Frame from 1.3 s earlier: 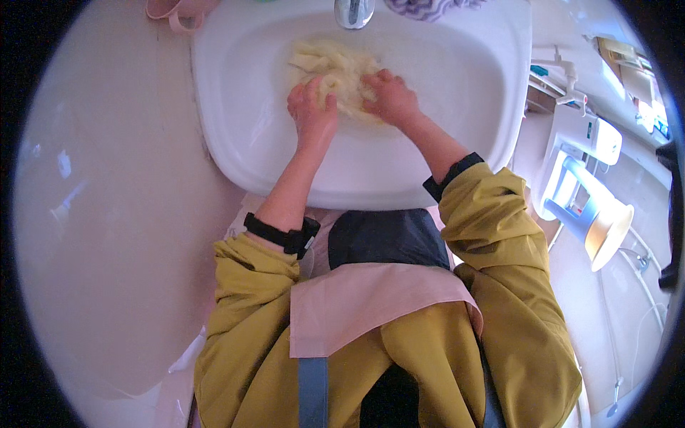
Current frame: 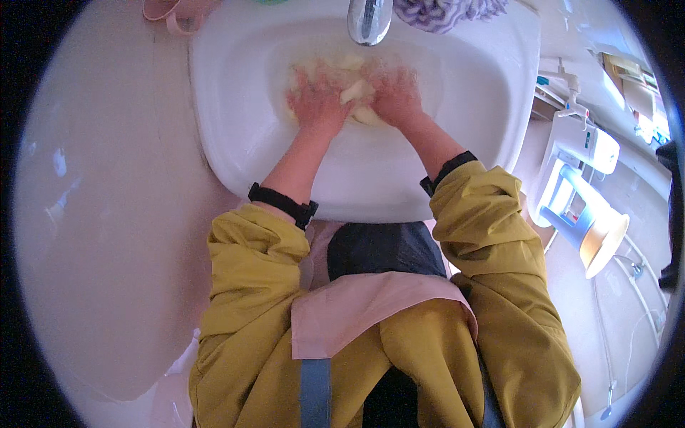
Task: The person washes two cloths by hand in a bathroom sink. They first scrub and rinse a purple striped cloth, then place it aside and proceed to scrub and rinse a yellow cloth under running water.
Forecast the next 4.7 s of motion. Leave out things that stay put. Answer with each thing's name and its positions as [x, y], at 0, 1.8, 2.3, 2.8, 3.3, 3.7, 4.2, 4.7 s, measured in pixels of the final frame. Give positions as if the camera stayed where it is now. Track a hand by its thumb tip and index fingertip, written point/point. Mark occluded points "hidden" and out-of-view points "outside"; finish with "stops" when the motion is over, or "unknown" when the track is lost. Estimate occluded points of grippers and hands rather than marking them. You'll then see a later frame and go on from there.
pale yellow cloth: [351, 92] [314, 81] [348, 77] [358, 78] [344, 94] [341, 84] [323, 96] [357, 77]
left hand: [348, 100]/[338, 69] [319, 72]/[338, 70] [332, 87]/[330, 78] [333, 75]/[331, 77] [342, 68]/[352, 66] [307, 85]/[294, 81] [314, 62]/[344, 67] [311, 68]/[311, 71]
right hand: [365, 94]/[365, 66] [307, 112]/[321, 93] [408, 59]/[422, 61] [375, 84]/[389, 65] [348, 79]/[353, 65] [376, 90]/[386, 61] [315, 114]/[322, 97] [411, 56]/[405, 59]

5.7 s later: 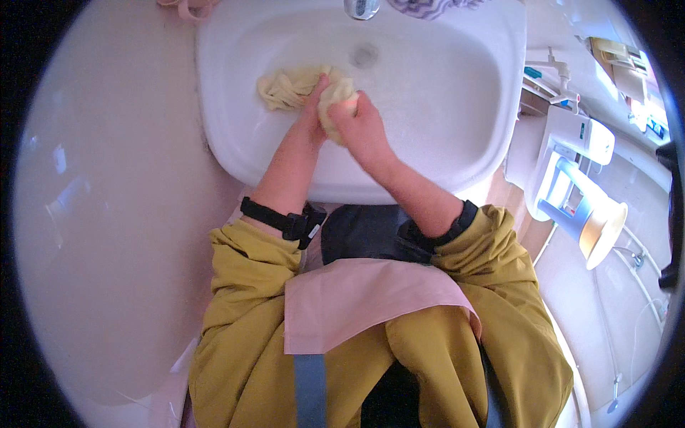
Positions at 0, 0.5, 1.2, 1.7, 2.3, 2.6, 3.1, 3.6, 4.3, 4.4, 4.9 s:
pale yellow cloth: [316, 93] [344, 89] [320, 85] [339, 85] [327, 76] [331, 67] [329, 87] [341, 66] [367, 76] [353, 77] [346, 90]
left hand: [322, 75]/[346, 82] [309, 89]/[306, 86] [321, 86]/[330, 98] [323, 84]/[324, 82] [321, 77]/[334, 88] [335, 87]/[339, 82] [314, 95]/[309, 103] [316, 69]/[340, 70] [313, 79]/[315, 84] [289, 73]/[313, 84] [305, 65]/[324, 67]
right hand: [332, 103]/[346, 98] [410, 87]/[427, 85] [349, 94]/[366, 92] [385, 73]/[396, 68] [338, 102]/[344, 86] [324, 96]/[335, 93] [375, 94]/[377, 80] [311, 114]/[317, 103] [332, 108]/[345, 89] [312, 115]/[314, 99] [377, 70]/[383, 68]

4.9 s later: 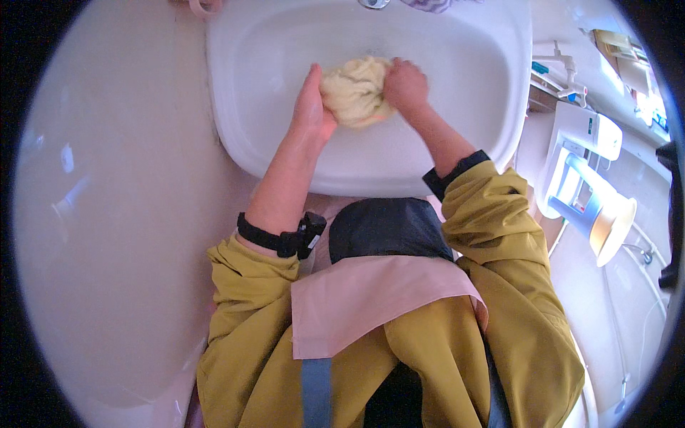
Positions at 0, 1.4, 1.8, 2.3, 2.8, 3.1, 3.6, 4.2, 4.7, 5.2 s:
pale yellow cloth: [356, 92] [357, 82] [344, 83] [338, 99] [345, 74] [333, 76] [358, 87] [358, 76] [381, 56] [389, 45]
left hand: [315, 69]/[333, 70] [305, 67]/[313, 68] [320, 86]/[324, 93] [324, 73]/[347, 73] [326, 88]/[307, 91] [313, 69]/[340, 72] [335, 75]/[333, 72] [349, 107]/[318, 73] [386, 69]/[366, 26] [388, 18]/outside
right hand: [386, 72]/[392, 69] [388, 60]/[396, 44] [369, 90]/[380, 68] [337, 83]/[344, 73] [381, 89]/[386, 63] [338, 108]/[343, 90] [384, 62]/[390, 60] [395, 74]/[408, 68] [382, 28]/[375, 28] [418, 75]/[428, 1]

